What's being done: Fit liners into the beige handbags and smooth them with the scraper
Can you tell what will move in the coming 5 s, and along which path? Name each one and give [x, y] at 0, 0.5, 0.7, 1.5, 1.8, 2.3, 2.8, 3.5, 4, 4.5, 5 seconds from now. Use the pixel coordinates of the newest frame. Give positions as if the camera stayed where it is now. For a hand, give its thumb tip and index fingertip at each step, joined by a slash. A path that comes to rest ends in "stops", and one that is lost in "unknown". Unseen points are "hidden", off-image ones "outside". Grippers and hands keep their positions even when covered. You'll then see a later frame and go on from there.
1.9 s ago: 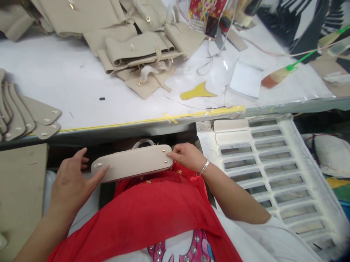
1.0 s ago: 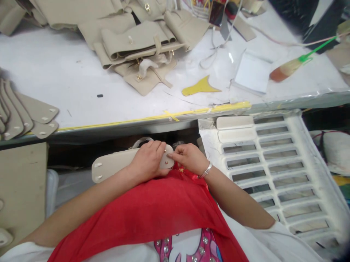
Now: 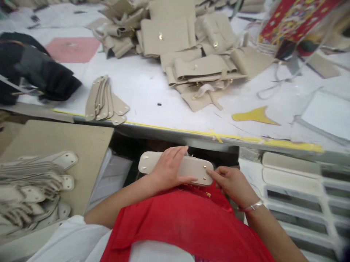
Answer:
beige handbag with studded base panel: [176, 169] [170, 168] [170, 168] [166, 168] [166, 167] [164, 167] [165, 166] [164, 166] [167, 168] [166, 167] [161, 164]
left hand: [190, 176]/[185, 149] [140, 159]/[136, 165] [139, 159]/[135, 165] [137, 160]/[135, 165] [137, 161]/[135, 165] [139, 162]/[134, 165] [136, 160]/[135, 166] [139, 160]/[134, 165] [140, 163]/[132, 164] [140, 162]/[133, 160] [148, 176]/[152, 147]
right hand: [205, 169]/[212, 182] [200, 169]/[208, 181] [200, 169]/[208, 181] [138, 172]/[142, 153] [138, 171]/[142, 153] [136, 173]/[140, 150] [137, 175]/[141, 152] [136, 175]/[141, 152] [139, 175]/[142, 154] [139, 172]/[141, 153] [173, 183]/[174, 152]

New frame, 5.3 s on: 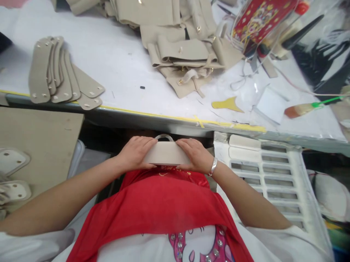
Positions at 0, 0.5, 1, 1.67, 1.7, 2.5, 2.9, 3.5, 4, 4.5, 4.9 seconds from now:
left hand: [155, 166]/[158, 142] [158, 166]/[161, 143] [179, 167]/[179, 143] [198, 165]/[196, 146] [198, 166]/[196, 146] [195, 167]/[196, 146] [194, 165]/[196, 146] [197, 168]/[198, 147] [194, 171]/[201, 169] [198, 168]/[202, 149] [197, 165]/[200, 144]
right hand: [178, 168]/[176, 143] [179, 169]/[178, 144] [186, 167]/[185, 142] [202, 156]/[204, 161] [202, 156]/[203, 161] [201, 156]/[203, 162] [200, 156]/[203, 162] [200, 158]/[205, 163] stops

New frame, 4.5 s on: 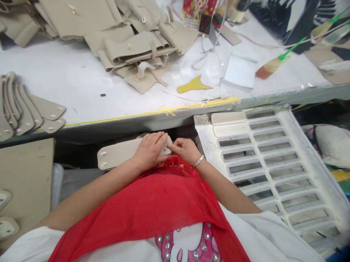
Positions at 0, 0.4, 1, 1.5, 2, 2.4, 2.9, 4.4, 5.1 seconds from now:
beige handbag with studded base panel: [135, 152] [133, 151] [134, 151] [134, 152] [133, 150] [133, 150] [136, 149] [128, 153] [128, 151]
left hand: [169, 155]/[167, 136] [164, 152]/[162, 132] [165, 156]/[160, 135] [169, 154]/[161, 135] [166, 153]/[160, 132] [165, 150]/[162, 133] [168, 155]/[162, 133] [108, 159]/[108, 146] [99, 157]/[104, 145]
right hand: [167, 146]/[174, 151] [168, 145]/[175, 150] [166, 143]/[175, 147] [166, 143]/[175, 148] [167, 145]/[173, 148] [166, 142]/[172, 148] [166, 143]/[175, 146] [121, 179]/[111, 152] [135, 176]/[123, 158]

